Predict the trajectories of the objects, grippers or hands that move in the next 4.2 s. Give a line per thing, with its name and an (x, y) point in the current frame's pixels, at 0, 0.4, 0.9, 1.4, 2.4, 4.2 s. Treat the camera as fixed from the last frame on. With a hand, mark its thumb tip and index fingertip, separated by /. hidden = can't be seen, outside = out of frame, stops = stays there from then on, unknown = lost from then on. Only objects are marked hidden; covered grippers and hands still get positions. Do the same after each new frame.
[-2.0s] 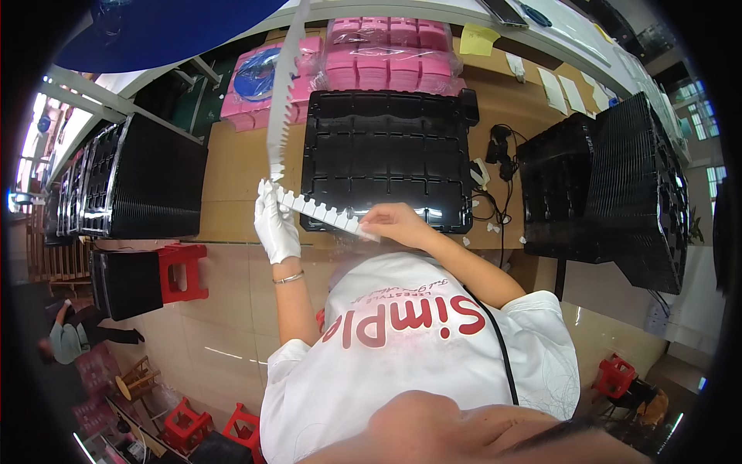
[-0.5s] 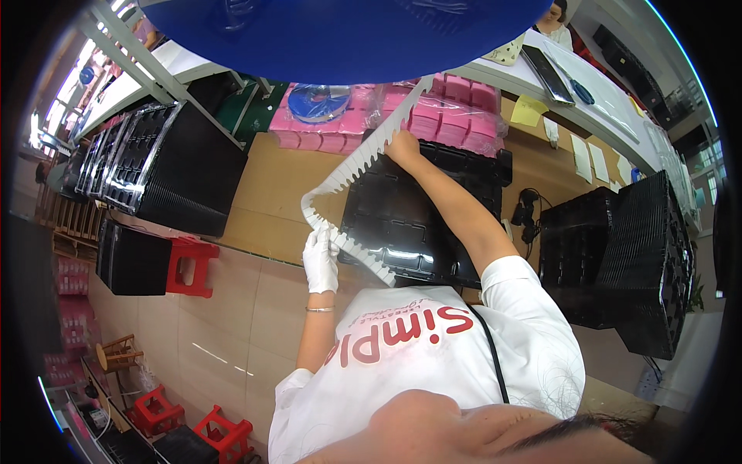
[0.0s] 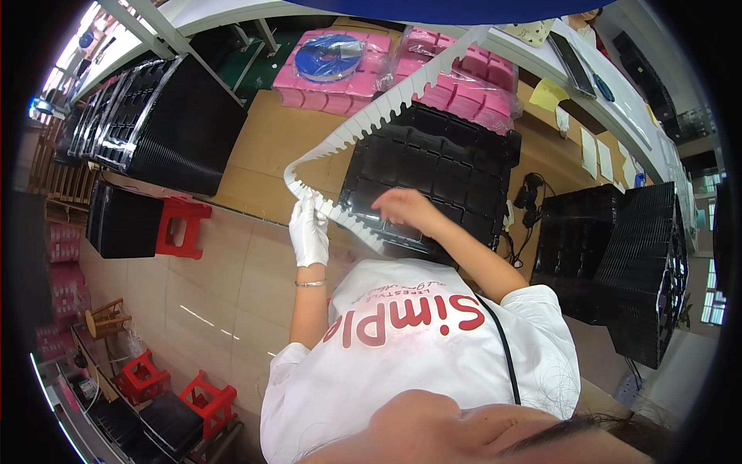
white sticker strip: (291, 169) (288, 163) (365, 175) (367, 183) (400, 193) (444, 174)
left hand: (308, 196)/(313, 193) (299, 190)/(304, 186) (343, 202)/(345, 206) (311, 208)/(315, 210) (351, 206)/(354, 209) (410, 210)/(409, 211)
right hand: (381, 208)/(377, 211) (362, 242)/(363, 230) (359, 228)/(364, 225) (363, 209)/(367, 206) (377, 218)/(373, 213) (439, 220)/(433, 218)

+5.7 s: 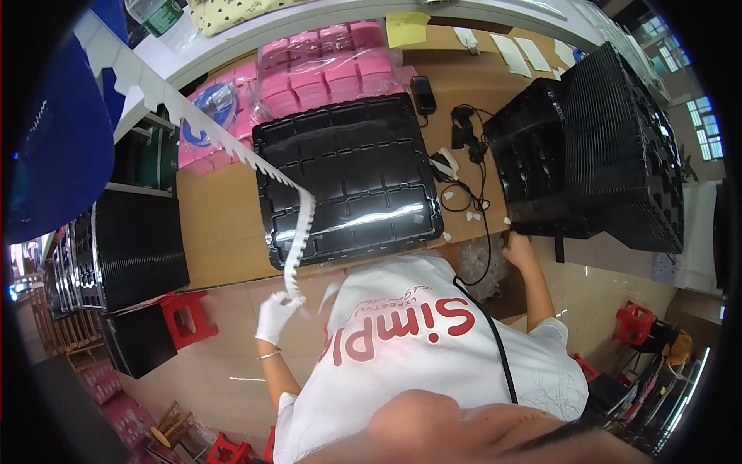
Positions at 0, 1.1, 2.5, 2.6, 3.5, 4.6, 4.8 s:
white sticker strip: (304, 194) (233, 180) stops
pink foam sheet: hidden (321, 78) (335, 129) (336, 144) (342, 176) stops
left hand: (302, 302)/(294, 300) (309, 124)/(306, 122) (272, 139)/(275, 137) (274, 161)/(276, 166) (283, 226)/(256, 216) (276, 244)/(267, 243) (279, 233)/(268, 236)
right hand: (504, 248)/(509, 242) (340, 86)/(340, 79) (394, 125)/(403, 110) (400, 142)/(403, 124) (415, 197)/(424, 174) (429, 204)/(438, 179) (429, 202)/(438, 176)

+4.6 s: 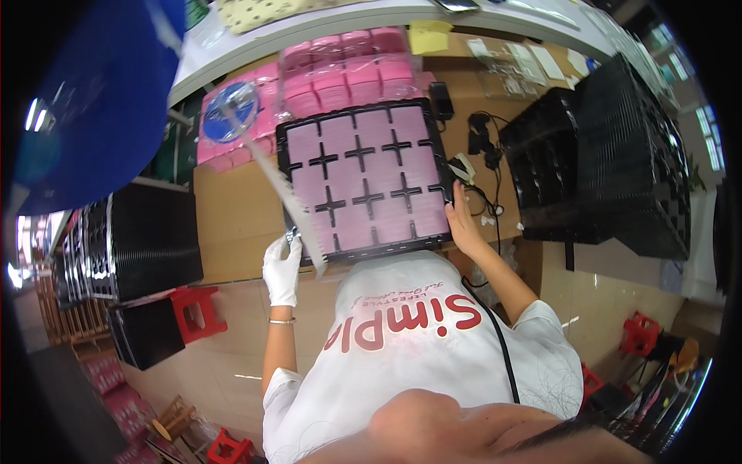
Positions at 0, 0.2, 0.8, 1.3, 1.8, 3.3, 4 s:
white sticker strip: (261, 157) (261, 157) (261, 157) (261, 157) (191, 206) (289, 201) (262, 200)
black plastic tray: (364, 177) (368, 176) (206, 206) (249, 217) stops
pink foam sheet: (364, 177) (366, 177) (205, 206) (249, 217) stops
left hand: (296, 241)/(286, 239) (301, 230)/(289, 232) (171, 265)/(169, 267) (224, 218)/(222, 216) (266, 208)/(271, 204) (314, 221)/(318, 224) (299, 220)/(303, 220)
right hand: (447, 207)/(456, 184) (447, 206)/(456, 180) (494, 196)/(492, 178) (465, 198)/(465, 179) (327, 261)/(319, 264) (303, 136)/(304, 133) (307, 148)/(309, 145)

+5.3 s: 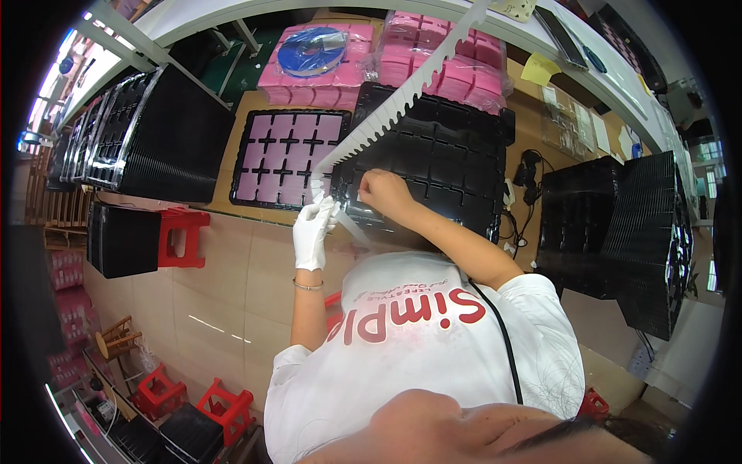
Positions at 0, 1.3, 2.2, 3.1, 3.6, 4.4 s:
white sticker strip: (330, 160) (423, 122) (471, 142) (471, 146) (442, 140) (328, 100)
left hand: (328, 202)/(329, 203) (385, 182)/(384, 189) (421, 189)/(423, 193) (435, 203)/(428, 210) (395, 208)/(391, 208) (328, 245)/(322, 244)
right hand: (363, 195)/(367, 192) (477, 129)/(481, 128) (429, 204)/(427, 201) (474, 220)/(478, 219) (524, 270)/(531, 273) (460, 92)/(457, 82)

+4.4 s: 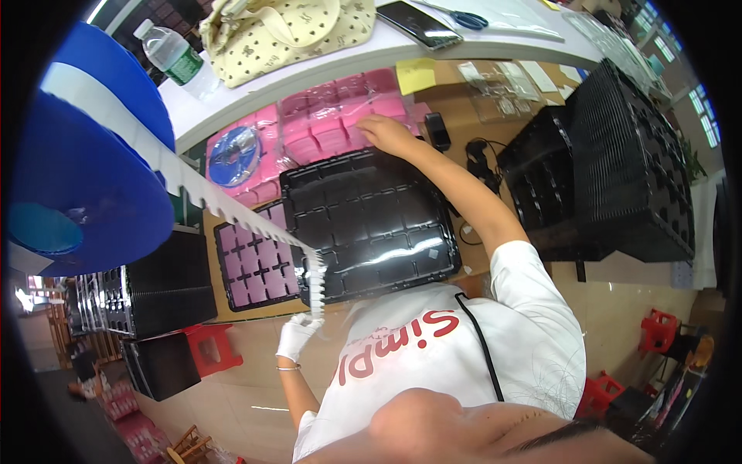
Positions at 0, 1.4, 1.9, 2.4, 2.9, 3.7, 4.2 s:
white sticker strip: (249, 218) (293, 235) stops
black plastic tray: (369, 224) (369, 224) (369, 224) (369, 224) (369, 224) (360, 227) (212, 252)
pink foam sheet: (342, 119) (349, 170) (367, 221) (364, 224) (366, 223) (360, 227) (212, 251)
left hand: (320, 322)/(316, 322) (291, 181)/(297, 182) (319, 276)/(300, 267) (314, 280)/(285, 267) (313, 196)/(297, 179) (307, 279)/(293, 279) (184, 310)/(182, 311)
right hand: (367, 133)/(360, 126) (404, 154)/(412, 142) (432, 248)/(443, 228) (437, 241)/(448, 217) (406, 171)/(405, 150) (446, 242)/(455, 214) (468, 225)/(472, 199)

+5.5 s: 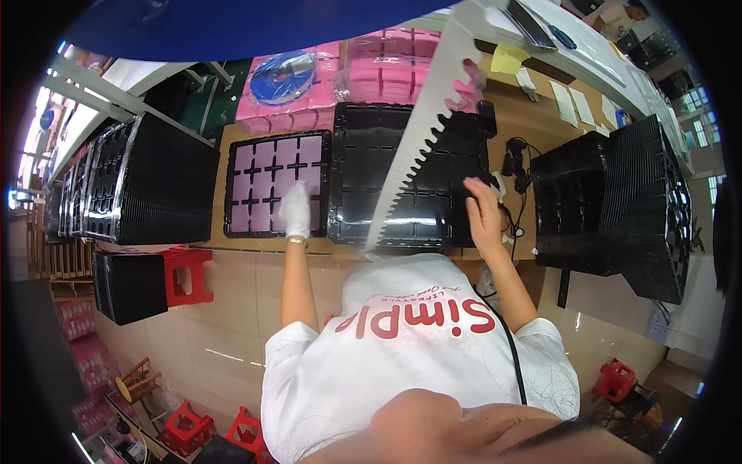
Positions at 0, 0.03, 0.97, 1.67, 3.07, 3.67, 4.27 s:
white sticker strip: (415, 142) (415, 142) (347, 176) (323, 173) (313, 191) (343, 201) (347, 196)
left hand: (312, 188)/(306, 181) (308, 185)/(305, 179) (360, 207)/(361, 206) (335, 201)/(336, 203) (332, 221)/(332, 217) (328, 235)/(326, 231) (355, 224)/(354, 218)
right hand: (467, 200)/(465, 184) (461, 199)/(459, 188) (390, 226)/(389, 222) (367, 205)/(370, 202) (358, 237)/(358, 231) (350, 214)/(354, 209) (370, 227)/(366, 226)

